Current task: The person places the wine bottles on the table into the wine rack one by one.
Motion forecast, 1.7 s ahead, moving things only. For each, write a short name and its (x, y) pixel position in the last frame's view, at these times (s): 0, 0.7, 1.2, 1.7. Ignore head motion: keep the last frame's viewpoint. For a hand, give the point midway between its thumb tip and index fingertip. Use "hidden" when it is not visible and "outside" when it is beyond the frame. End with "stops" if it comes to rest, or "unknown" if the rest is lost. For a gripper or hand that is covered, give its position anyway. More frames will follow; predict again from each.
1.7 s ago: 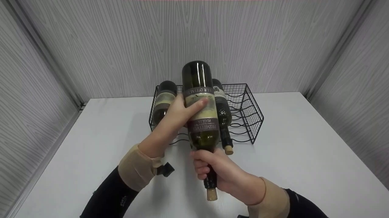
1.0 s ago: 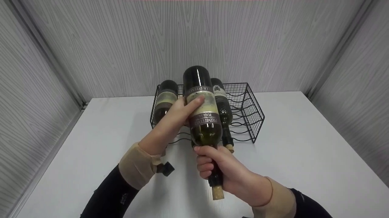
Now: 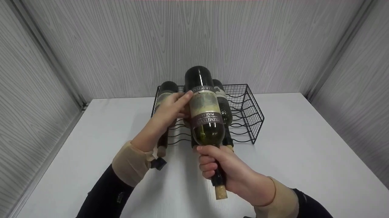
left hand: (185, 91) (146, 86) (146, 102) unknown

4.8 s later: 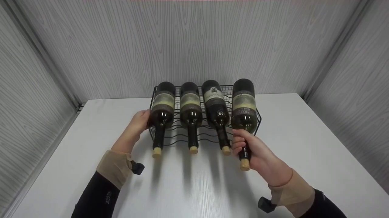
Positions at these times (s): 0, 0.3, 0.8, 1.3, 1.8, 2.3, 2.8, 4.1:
right hand: (233, 131) (232, 130) (234, 130) (236, 127) (238, 125) (238, 124) stops

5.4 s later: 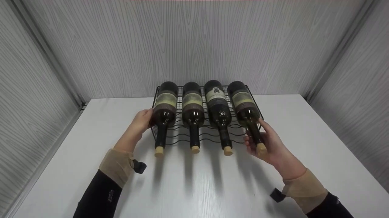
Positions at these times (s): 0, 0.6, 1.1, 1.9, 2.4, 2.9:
right hand: (249, 123) (266, 114) (261, 106) (253, 107) (254, 108) unknown

